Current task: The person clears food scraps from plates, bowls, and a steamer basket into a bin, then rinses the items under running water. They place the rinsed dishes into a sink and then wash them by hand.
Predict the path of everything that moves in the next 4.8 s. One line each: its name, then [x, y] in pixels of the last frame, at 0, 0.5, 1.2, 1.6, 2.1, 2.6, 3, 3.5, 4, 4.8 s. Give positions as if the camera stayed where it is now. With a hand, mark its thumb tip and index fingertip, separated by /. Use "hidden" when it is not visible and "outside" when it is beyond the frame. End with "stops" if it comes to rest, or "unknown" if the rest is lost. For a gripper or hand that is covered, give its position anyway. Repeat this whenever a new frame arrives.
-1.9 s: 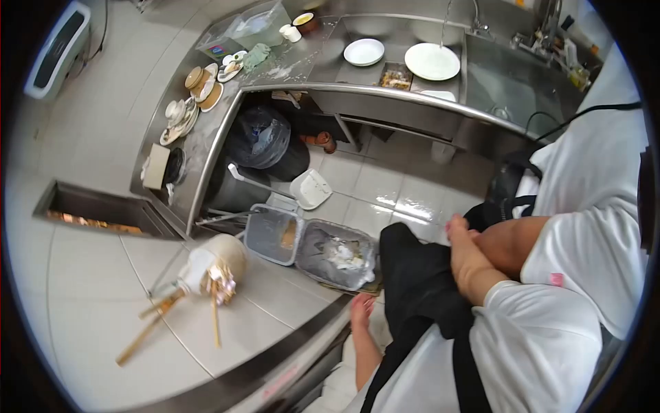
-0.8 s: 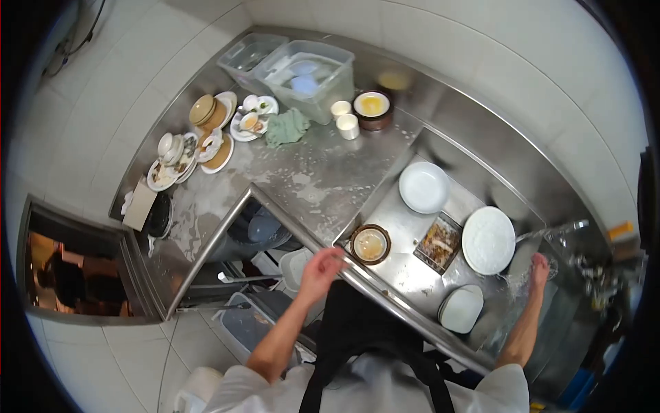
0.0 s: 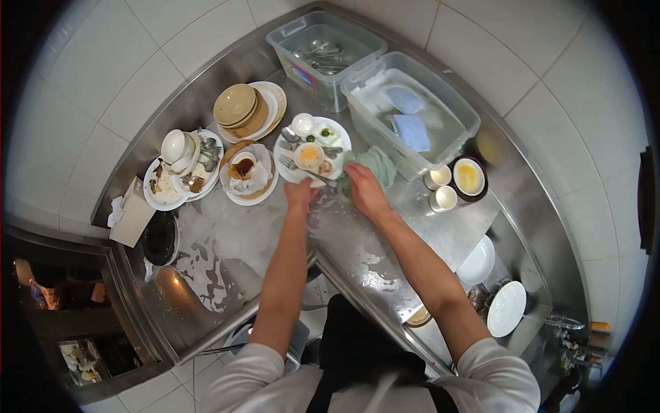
bunch of metal spoons and forks: [307, 165] [304, 157] [405, 242] [515, 315] [500, 314] [517, 323] [529, 312] [465, 328] hidden hidden
small white dish with orange sauce: [308, 156] [299, 180] [299, 180] [299, 180] [299, 180] [299, 180] [299, 180] [292, 177] [323, 199] [431, 274]
small white cup: [303, 124] [298, 139] [298, 139] [298, 139] [298, 139] [298, 139] [298, 139] [298, 139] [298, 139] [324, 145]
white plate with limes and scraps: [312, 151] [313, 163] stops
left hand: [311, 177]/[309, 177] [328, 195]/[330, 204] [385, 231]/[392, 231] [470, 350]/[472, 332] [463, 353]/[461, 335] [471, 348]/[472, 335] [467, 329]/[470, 314] [287, 185]/[278, 187] [311, 197]/[307, 199] [324, 146]/[321, 132]
right hand: [355, 181]/[347, 169] [326, 176]/[324, 165] [392, 250]/[390, 230] [497, 324]/[495, 327] [507, 303]/[504, 304] [508, 318]/[506, 322] [522, 309]/[522, 314] [464, 339]/[466, 343] [337, 179]/[340, 168] [436, 277]/[438, 273]

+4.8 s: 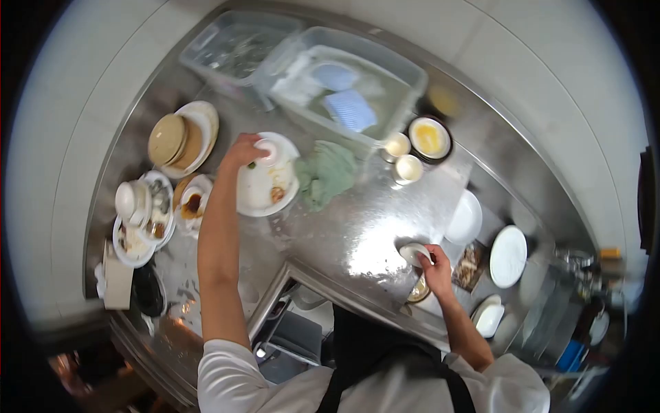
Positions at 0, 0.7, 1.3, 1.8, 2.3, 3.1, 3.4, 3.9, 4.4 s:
small white dish with orange sauce: [415, 254] [534, 255] [539, 264] [528, 257] [504, 227] hidden hidden hidden hidden
small white cup: [264, 151] [345, 177] [527, 253] [513, 260] [346, 81] hidden hidden hidden hidden
white plate with limes and scraps: [266, 178] [266, 178] [266, 178] [266, 178] [266, 178] [247, 195] [246, 254] [207, 307] [126, 291]
left hand: [264, 152]/[258, 138] [331, 185]/[339, 175] [527, 259]/[522, 253] [512, 266]/[509, 255] [357, 87]/[333, 81] [238, 220]/[236, 212] [231, 279]/[229, 270] [201, 356]/[199, 354] [204, 370]/[199, 376]
right hand: [420, 255]/[422, 251] [531, 256]/[529, 255] [540, 265]/[538, 267] [527, 258]/[529, 258] [509, 233]/[504, 227] [292, 160]/[297, 144] [269, 218]/[273, 206] [217, 287]/[209, 272] [118, 292]/[109, 282]

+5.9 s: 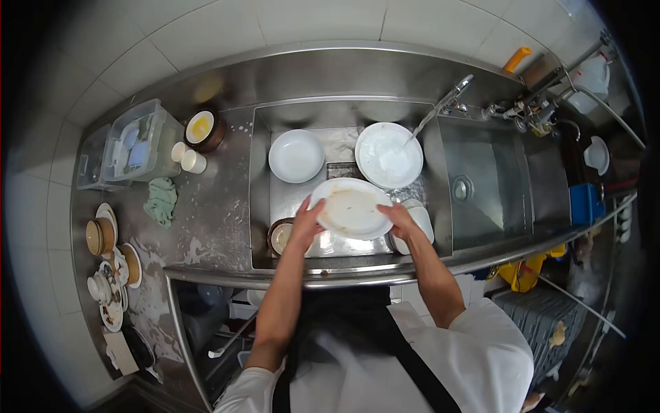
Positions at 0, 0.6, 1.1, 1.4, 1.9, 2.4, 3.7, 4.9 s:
white plate with limes and scraps: [352, 208] [393, 151] [382, 153] stops
small white dish with dark sauce: hidden hidden [112, 268] [117, 266] [117, 266] [111, 278] [122, 261] [408, 139]
stained white paper liner: [121, 265] [121, 265] [121, 265] [121, 265] [118, 260] [117, 245] [354, 219] [434, 233]
bamboo steamer basket: [127, 266] [127, 266] [127, 266] [127, 266] [127, 266] [127, 266] [128, 256] [392, 149]
small round white plate: [132, 269] [132, 269] [132, 269] [132, 269] [132, 269] [132, 269] [146, 257] [366, 176]
left hand: [322, 201]/[318, 197] [187, 268]/[184, 261] [119, 272]/[108, 276] [127, 270]/[120, 272] [111, 271]/[109, 269] [113, 284]/[113, 283] [137, 278]/[133, 274] [352, 174]/[344, 166]
right hand: [378, 206]/[376, 205] [387, 187]/[390, 187] [390, 117]/[387, 121] [203, 212]/[203, 210] [124, 266]/[116, 254] [120, 244]/[120, 238] [364, 237]/[363, 227] [458, 249]/[455, 237]

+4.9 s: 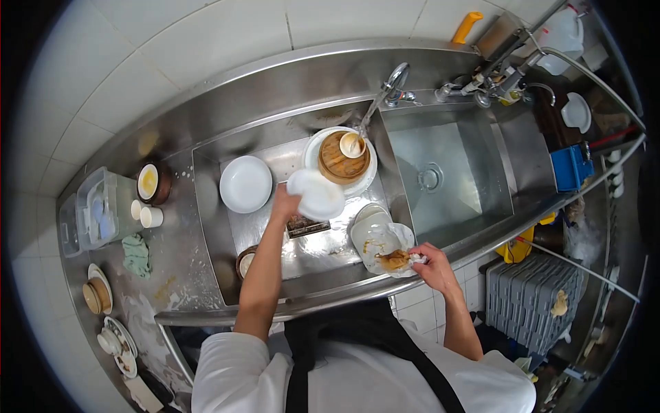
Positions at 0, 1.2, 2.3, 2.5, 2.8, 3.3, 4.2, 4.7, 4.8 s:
stained white paper liner: [388, 251] [382, 235] [238, 378] [272, 401] [319, 385] hidden hidden hidden hidden
bamboo steamer basket: [343, 157] [343, 157] [343, 157] [343, 157] [343, 157] [343, 157] [296, 173] [261, 226] [264, 222]
small round white plate: [316, 194] [310, 249] stops
left hand: [299, 197]/[290, 188] [351, 154]/[347, 144] [240, 381]/[230, 381] [266, 407]/[262, 408] [315, 390]/[314, 390] [256, 381]/[246, 376] [244, 345]/[236, 338] [167, 336]/[160, 331] [153, 339]/[147, 336]
right hand: [416, 266]/[411, 254] [406, 254]/[403, 240] [236, 387]/[224, 384] [240, 393]/[238, 392] [238, 362]/[236, 357] [370, 156]/[370, 160] [319, 163]/[323, 157] [277, 222]/[281, 221] [308, 175]/[306, 177]

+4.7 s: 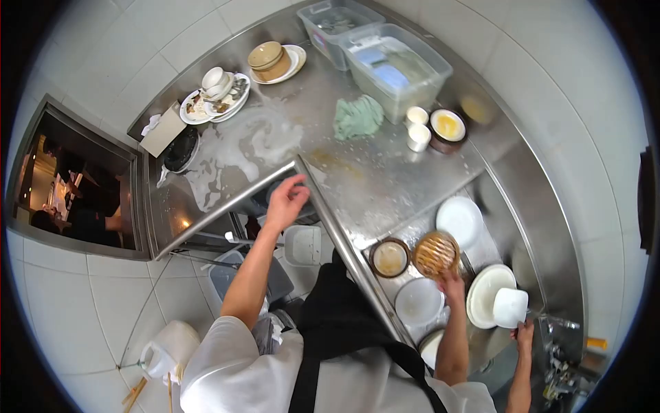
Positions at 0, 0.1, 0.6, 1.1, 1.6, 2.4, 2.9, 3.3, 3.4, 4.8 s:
tan ceramic bowls: [265, 56] [265, 56] [266, 55] [290, 85] [392, 38] hidden hidden hidden hidden hidden
bamboo steamer basket: [274, 68] [274, 68] [274, 68] [274, 68] [273, 62] [332, 111] [406, 206] [523, 303] [536, 299] [470, 252]
small round white plate: [287, 64] [287, 64] [287, 64] [287, 64] [287, 64] [287, 64] [276, 66] [289, 85] [297, 94] [392, 197]
large sauce-stained cream plate: [283, 65] [283, 65] [283, 65] [283, 65] [283, 65] [283, 65] [279, 66] [292, 86] [300, 96] [399, 199]
left hand: [305, 193]/[305, 180] [280, 165]/[279, 154] [260, 62]/[263, 67] [275, 91]/[276, 88] [277, 69]/[271, 60] [325, 147]/[329, 137] [277, 81]/[282, 82] [274, 107]/[280, 106] [275, 120]/[280, 117] [363, 235]/[365, 219]
right hand: [446, 271]/[445, 272] [489, 283]/[485, 280] [447, 270]/[446, 270] [310, 131]/[325, 118] [388, 36]/[404, 37] [360, 109]/[369, 118] [416, 236]/[418, 234] [519, 320]/[519, 327] [532, 314]/[532, 325] [462, 251]/[444, 247]

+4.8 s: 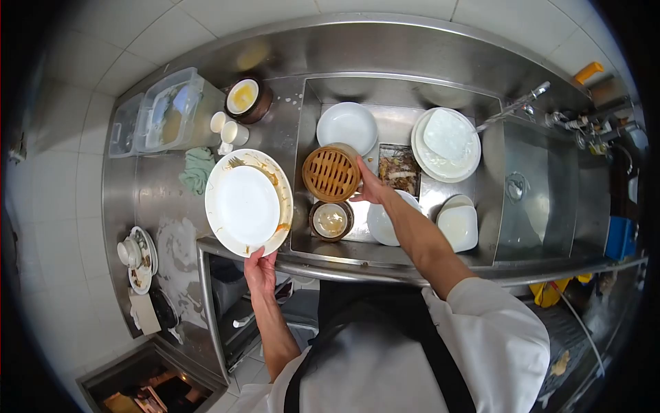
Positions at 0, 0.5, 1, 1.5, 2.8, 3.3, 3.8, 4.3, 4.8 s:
small round white plate: [247, 204] [340, 173] [359, 182] [382, 169] [450, 141] stops
large sauce-stained cream plate: [249, 202] [342, 175] [366, 181] [392, 170] [420, 189] [413, 197] [404, 207] [396, 222] [319, 248]
metal fork: [236, 162] [352, 126] [366, 139] [403, 129] [421, 170] [457, 151] [465, 148] [467, 124] hidden
square white dish: [449, 134] [449, 134] [470, 154] [459, 230] stops
left hand: [261, 250]/[256, 236] [321, 222]/[319, 207] [340, 231]/[337, 217] [363, 214]/[361, 201] [389, 217]/[389, 206] [379, 229]/[377, 217] [370, 248]/[367, 235] [365, 260]/[363, 248] [320, 270]/[320, 255]
right hand: [359, 157]/[352, 166] [479, 117]/[477, 117] [490, 162]/[488, 152] [481, 130]/[476, 130] [420, 173]/[426, 163] [460, 162]/[461, 154] [460, 153]/[459, 150] [471, 125]/[468, 121] [512, 191]/[517, 198]

